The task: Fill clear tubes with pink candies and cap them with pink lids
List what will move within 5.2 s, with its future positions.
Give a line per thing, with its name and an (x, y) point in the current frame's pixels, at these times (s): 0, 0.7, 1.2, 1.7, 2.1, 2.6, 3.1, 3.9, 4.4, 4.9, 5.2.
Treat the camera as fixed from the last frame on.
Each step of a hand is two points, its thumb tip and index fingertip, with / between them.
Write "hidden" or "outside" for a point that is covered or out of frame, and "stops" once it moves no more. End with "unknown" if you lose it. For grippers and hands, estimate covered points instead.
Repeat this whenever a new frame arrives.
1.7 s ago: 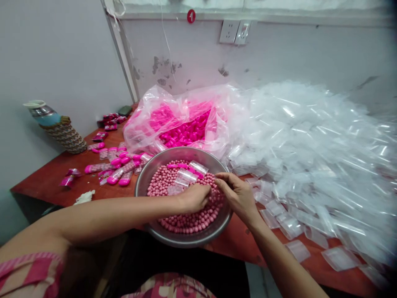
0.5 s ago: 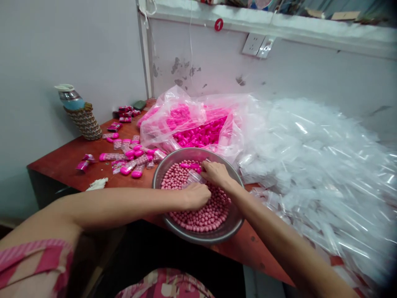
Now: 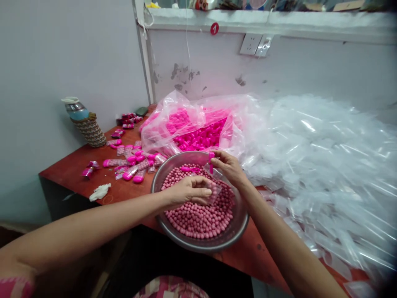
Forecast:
clear plastic tube: (212, 193) (196, 188) (198, 191) (198, 194) (195, 192) hidden hidden hidden hidden hidden hidden
pink lid: (211, 161) (203, 188) (204, 189) (205, 193) (203, 190) hidden hidden hidden hidden hidden hidden
clear plastic tube: hidden hidden hidden hidden hidden (196, 180) hidden hidden (221, 188) (212, 189) (213, 194)
left hand: (214, 193)/(215, 189) (204, 193)/(210, 192) (203, 189)/(210, 187) (203, 194)/(210, 190) (202, 192)/(210, 189) (188, 147)/(191, 140) (213, 171)/(213, 169) unknown
right hand: (213, 160)/(209, 155) (209, 193)/(200, 183) (214, 197)/(209, 180) (210, 189)/(201, 189) (205, 184)/(197, 187) (232, 174)/(230, 172) (227, 176)/(227, 166) (223, 171)/(219, 166) (236, 172)/(231, 171) (230, 174)/(225, 174) (231, 173)/(226, 174)

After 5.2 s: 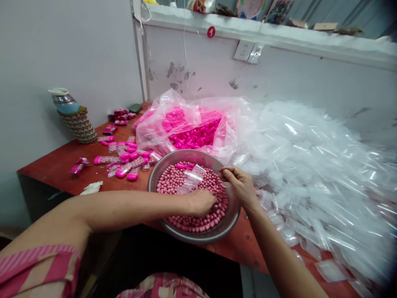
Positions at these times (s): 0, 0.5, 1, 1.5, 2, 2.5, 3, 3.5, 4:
clear plastic tube: (208, 189) (210, 196) (191, 190) (190, 178) (193, 188) (189, 188) (193, 190) (189, 187) hidden
pink lid: (184, 166) (184, 166) (180, 167) (200, 176) (200, 186) (195, 187) (203, 189) (197, 186) hidden
left hand: (210, 207)/(209, 209) (210, 198)/(210, 193) (195, 188)/(196, 186) (192, 183)/(195, 179) (197, 191)/(203, 189) (195, 191)/(201, 190) (198, 192)/(205, 185) (192, 184)/(199, 178) (196, 164)/(200, 163)
right hand: (224, 170)/(220, 170) (218, 171)/(213, 172) (188, 165)/(188, 167) (201, 179)/(198, 173) (203, 191)/(194, 182) (199, 193)/(192, 182) (211, 182)/(200, 183) (200, 181)/(192, 181) (216, 175)/(213, 173)

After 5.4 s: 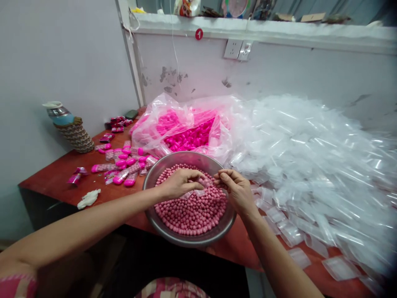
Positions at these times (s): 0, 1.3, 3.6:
clear plastic tube: (197, 181) (182, 167) (166, 169)
left hand: (205, 185)/(207, 182) (185, 166)/(185, 164) (169, 165)/(171, 165)
right hand: (222, 174)/(220, 173) (206, 180)/(202, 179) (200, 134)/(199, 133)

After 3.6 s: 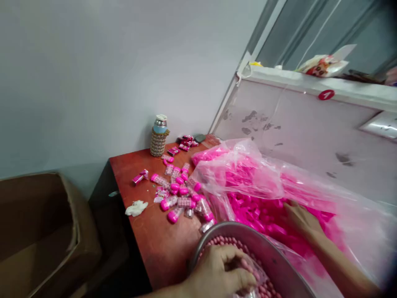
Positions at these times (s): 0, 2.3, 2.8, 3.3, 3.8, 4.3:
clear plastic tube: (249, 277) hidden hidden outside outside outside
pink lid: hidden (179, 232) (180, 215) outside outside outside
right hand: (281, 211)/(280, 208) (190, 230)/(185, 226) (179, 220)/(188, 210) outside/(262, 278) outside outside

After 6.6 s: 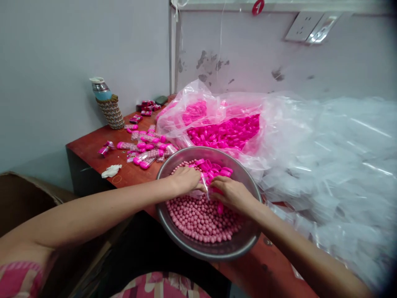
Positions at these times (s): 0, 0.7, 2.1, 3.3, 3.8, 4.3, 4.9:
clear plastic tube: (202, 182) (202, 178) (203, 187) (208, 163) (211, 182) (216, 185) (222, 188)
pink lid: hidden hidden hidden (232, 167) (223, 171) (234, 170) (242, 177)
left hand: (209, 189)/(196, 180) (205, 179)/(199, 182) (213, 194)/(209, 188) (213, 167)/(216, 163) (218, 178)/(220, 175) (215, 208)/(210, 212) (227, 192)/(227, 186)
right hand: (213, 191)/(210, 189) (235, 194)/(230, 195) (220, 181)/(218, 181) (237, 171)/(231, 166) (229, 178)/(221, 168) (234, 175)/(232, 165) (243, 179)/(238, 165)

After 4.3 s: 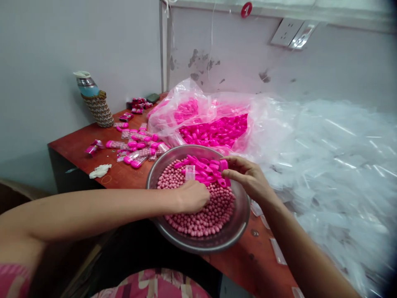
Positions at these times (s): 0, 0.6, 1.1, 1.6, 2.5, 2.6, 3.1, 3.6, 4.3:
clear plastic tube: (206, 182) (212, 184) (206, 181) (196, 177) (196, 174) (194, 175) (199, 179) (184, 154) hidden
pink lid: (223, 167) (231, 173) (221, 182) (208, 182) (207, 171) (205, 179) (210, 176) (194, 151) hidden
clear plastic tube: (187, 198) (187, 198) (187, 198) (187, 198) (187, 198) (187, 198) (187, 198) (187, 198) (187, 179)
left hand: (206, 204)/(202, 208) (217, 188)/(217, 182) (208, 183)/(213, 184) (201, 178)/(206, 179) (203, 173)/(208, 168) (200, 167)/(205, 162) (204, 179)/(212, 171) (187, 152)/(191, 144) (185, 180)/(189, 177)
right hand: (224, 172)/(222, 162) (232, 175)/(227, 162) (225, 189)/(209, 175) (222, 190)/(211, 182) (216, 178)/(211, 161) (227, 175)/(220, 161) (211, 170)/(203, 171) (204, 156)/(193, 157) (193, 185)/(197, 182)

